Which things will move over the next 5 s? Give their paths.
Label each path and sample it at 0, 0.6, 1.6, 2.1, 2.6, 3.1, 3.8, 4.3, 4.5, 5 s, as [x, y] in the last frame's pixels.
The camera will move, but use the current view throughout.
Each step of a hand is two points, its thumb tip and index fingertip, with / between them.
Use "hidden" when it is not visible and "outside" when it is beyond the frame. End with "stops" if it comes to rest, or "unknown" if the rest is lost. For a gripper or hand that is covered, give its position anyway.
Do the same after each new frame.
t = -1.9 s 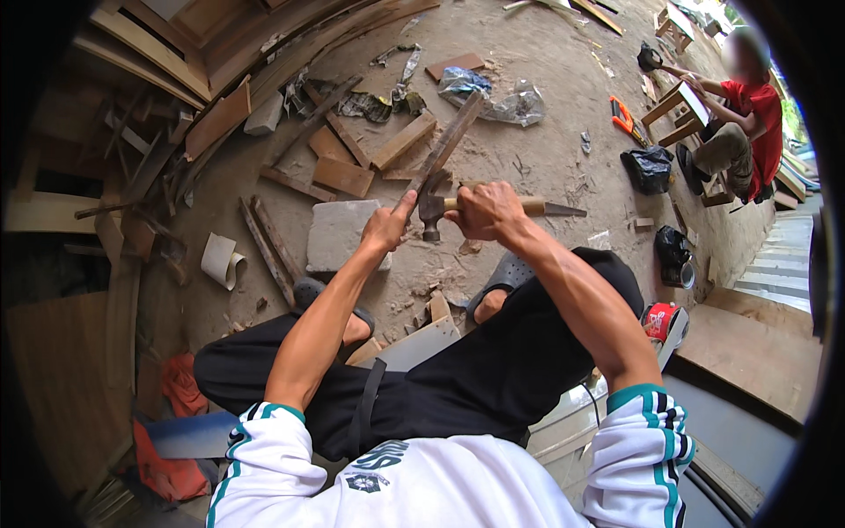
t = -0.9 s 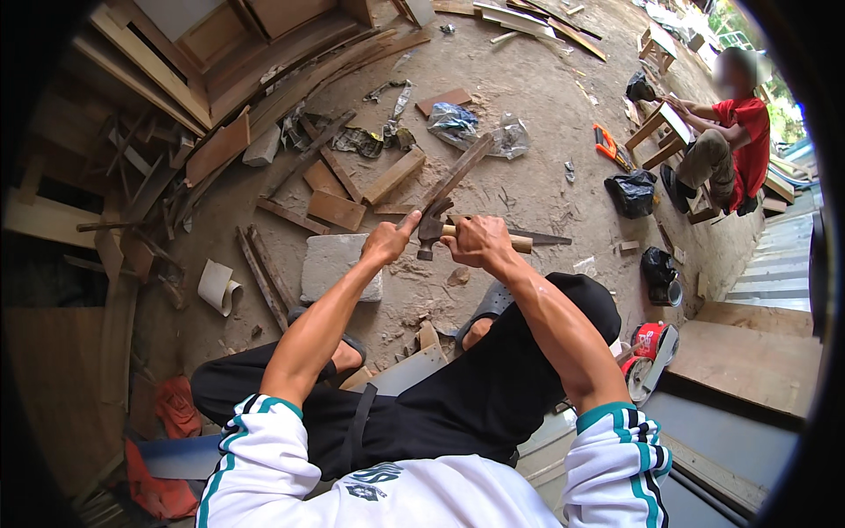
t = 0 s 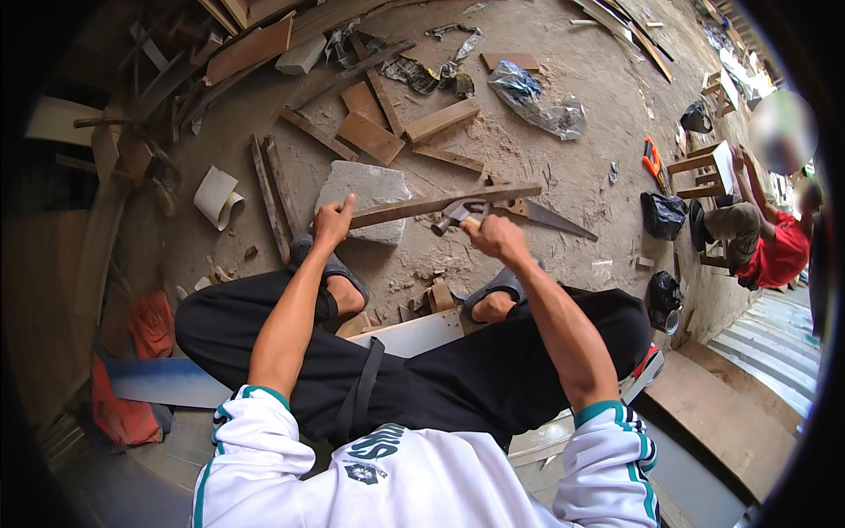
claw hammer with wooden handle: [469, 224] [430, 233] [430, 233] [442, 238] [416, 235] [435, 259] [441, 232] [438, 233] [434, 235] [428, 233]
long dark wooden strip: [420, 206] [396, 226] [401, 226] stops
left hand: [353, 196]/[347, 220] [349, 190]/[333, 206] [360, 213]/[332, 217] [361, 218]/[334, 219] [365, 215]/[339, 217] [360, 214]/[332, 204] stops
right hand: [462, 223]/[488, 235] [426, 235]/[451, 247] [425, 235]/[451, 244] [447, 249]/[473, 254] [417, 243]/[438, 248] [436, 265]/[466, 271] [451, 232]/[483, 238] [444, 234]/[472, 235] [441, 236]/[470, 241] [426, 234]/[458, 242]

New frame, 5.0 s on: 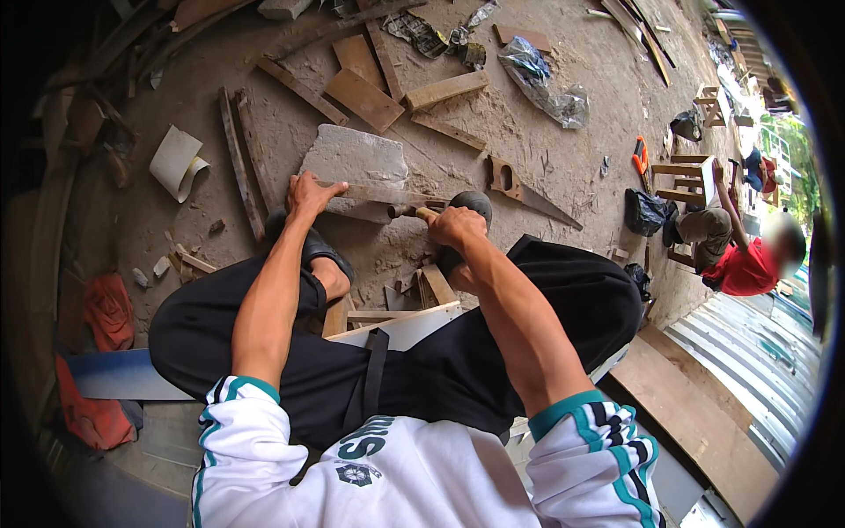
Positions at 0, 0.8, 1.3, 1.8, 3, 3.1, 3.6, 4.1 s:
claw hammer with wooden handle: [422, 213] [419, 242] [483, 248] [548, 278] [593, 261] [590, 259] [576, 229] [563, 218]
long dark wooden strip: [387, 195] [400, 191] [388, 197] [388, 197] [394, 201] [404, 200] [463, 165] [461, 137]
left hand: [346, 187]/[313, 178] [360, 170]/[344, 157] [452, 193]/[439, 206] [548, 212]/[540, 219] [436, 210]/[419, 192] [441, 208]/[427, 190] [482, 166]/[488, 137] [485, 125]/[462, 100]
right hand: [423, 215]/[453, 223] [424, 257]/[445, 251] [499, 269]/[523, 255] [556, 295]/[579, 285] [595, 277]/[610, 282] [594, 275]/[609, 278] [586, 251]/[601, 247] [577, 236]/[596, 233]

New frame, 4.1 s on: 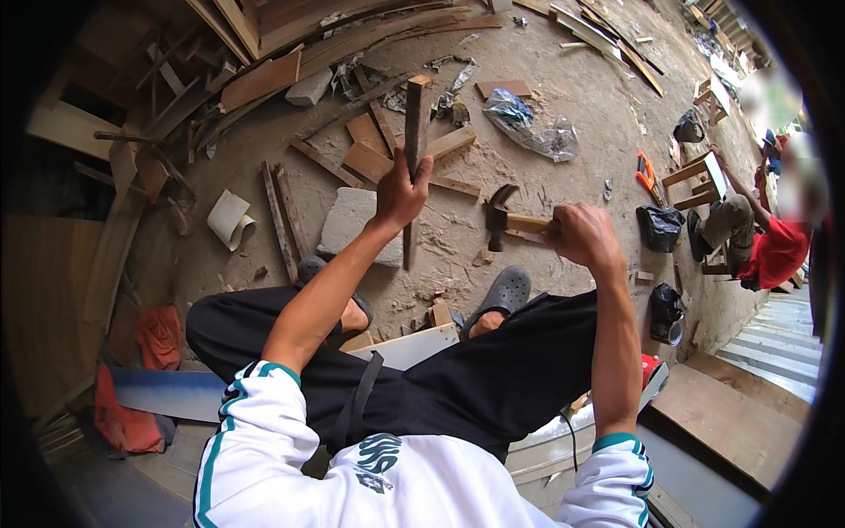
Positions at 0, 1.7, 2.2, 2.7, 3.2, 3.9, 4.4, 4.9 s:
claw hammer with wooden handle: [526, 224] [483, 210] [481, 205] [485, 231] [499, 221] [500, 208] [498, 202] [507, 184]
long dark wooden strip: [413, 172] [400, 195] [405, 185] [403, 205] [401, 198] [403, 200] [423, 203] [442, 181]
left hand: [431, 159]/[414, 145] [409, 203]/[414, 180] [409, 198]/[412, 175] [409, 217]/[406, 205] [412, 206]/[403, 207] [415, 209]/[405, 203] [434, 209]/[420, 202] [449, 192]/[432, 180]
right hand: [543, 238]/[564, 231] [507, 228]/[530, 225] [504, 222]/[531, 221] [511, 247]/[534, 242] [522, 236]/[542, 230] [516, 224]/[540, 224] [512, 216]/[531, 226] [518, 196]/[535, 208]

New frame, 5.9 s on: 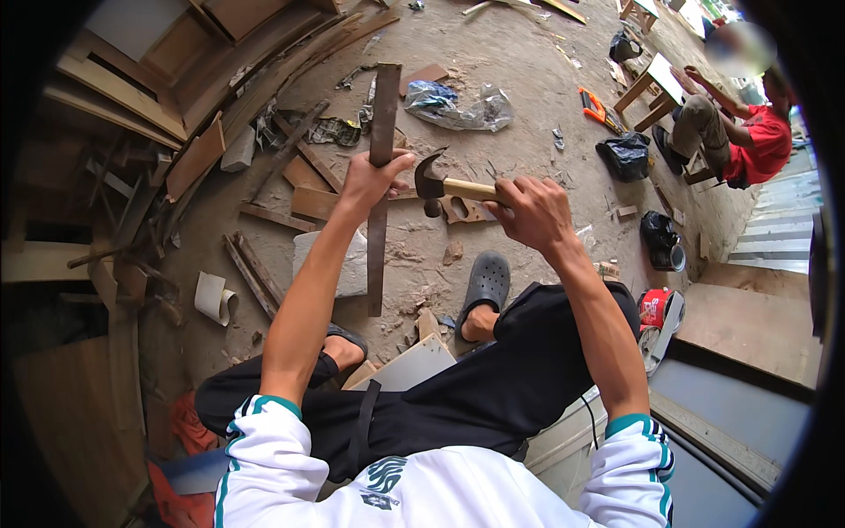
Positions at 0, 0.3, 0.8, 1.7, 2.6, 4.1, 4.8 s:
claw hammer with wooden handle: [462, 189] [476, 202] [515, 255] [511, 189] [464, 167] [475, 193] [514, 232]
long dark wooden strip: [379, 189] [398, 186] [446, 198] [421, 182] [362, 205] [391, 181] [422, 170]
left hand: [410, 156]/[407, 155] [433, 164]/[425, 164] [482, 177]/[474, 179] [440, 188]/[424, 180] [390, 195]/[383, 195] [418, 154]/[415, 162] [456, 150]/[451, 156]
right hand: [488, 203]/[504, 192] [503, 218]/[515, 203] [533, 263]/[542, 260] [530, 201]/[551, 198] [484, 182]/[509, 178] [486, 200]/[524, 200] [523, 237]/[561, 227]

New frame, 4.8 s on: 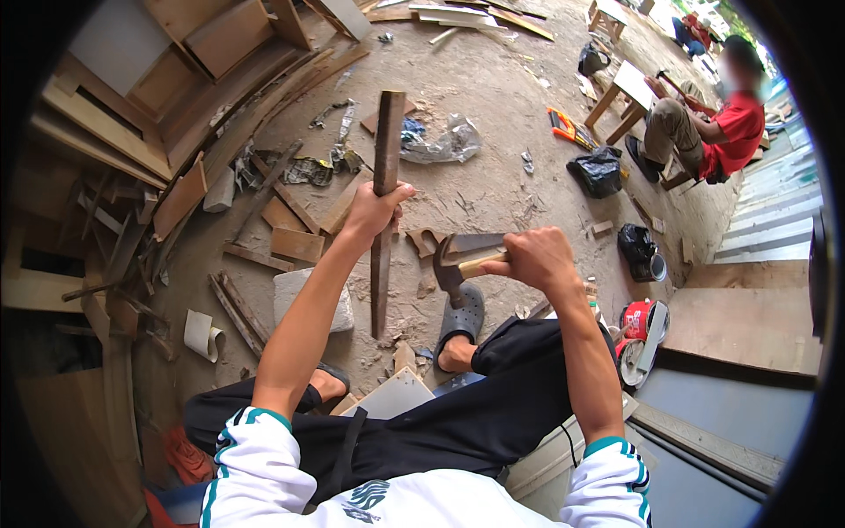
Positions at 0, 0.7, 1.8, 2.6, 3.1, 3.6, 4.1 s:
claw hammer with wooden handle: [475, 265] [531, 220] [392, 211] [411, 250] [405, 271] [401, 288] [395, 292]
long dark wooden strip: [383, 211] [404, 202] [291, 289] [324, 286] [327, 295] [330, 300] hidden
left hand: [413, 189]/[411, 195] [410, 159]/[413, 173] [248, 293]/[264, 291] [327, 302]/[322, 280] [331, 299]/[325, 282] [327, 283]/[306, 266] unknown
right hand: [484, 270]/[523, 256] [542, 224]/[578, 239] [372, 246]/[389, 246] [394, 270]/[406, 277] [404, 288]/[411, 293] [391, 300]/[403, 304] [383, 302]/[390, 302]

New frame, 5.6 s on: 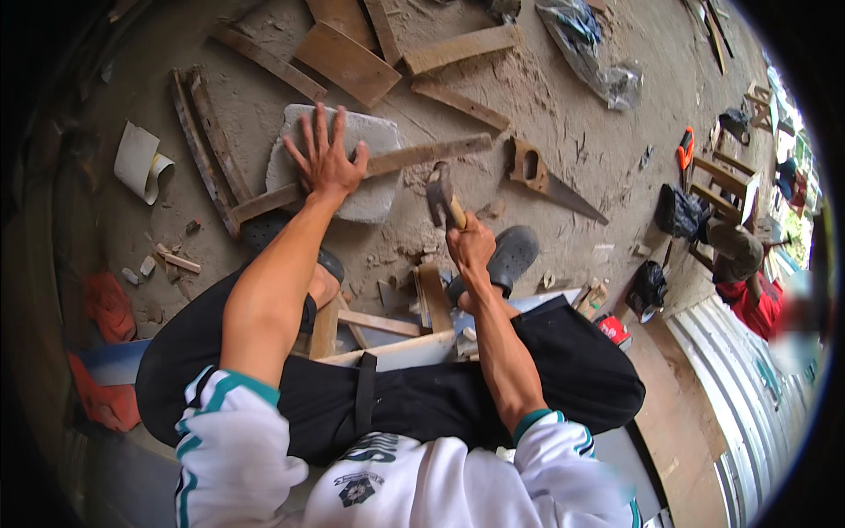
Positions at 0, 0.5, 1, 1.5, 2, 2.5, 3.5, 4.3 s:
claw hammer with wooden handle: [453, 209] [446, 214] [471, 221] [555, 295] [572, 325] [531, 366] [551, 338] [550, 296]
long dark wooden strip: hidden [366, 170] [364, 168] [358, 156] [390, 155] [455, 244] [492, 240] [501, 231]
right hand: [455, 228]/[464, 230] [441, 222]/[449, 228] [458, 232]/[462, 240] [525, 299]/[525, 316] [548, 346]/[548, 347] [528, 401]/[538, 366] [559, 367]/[552, 332] [556, 328]/[544, 295]

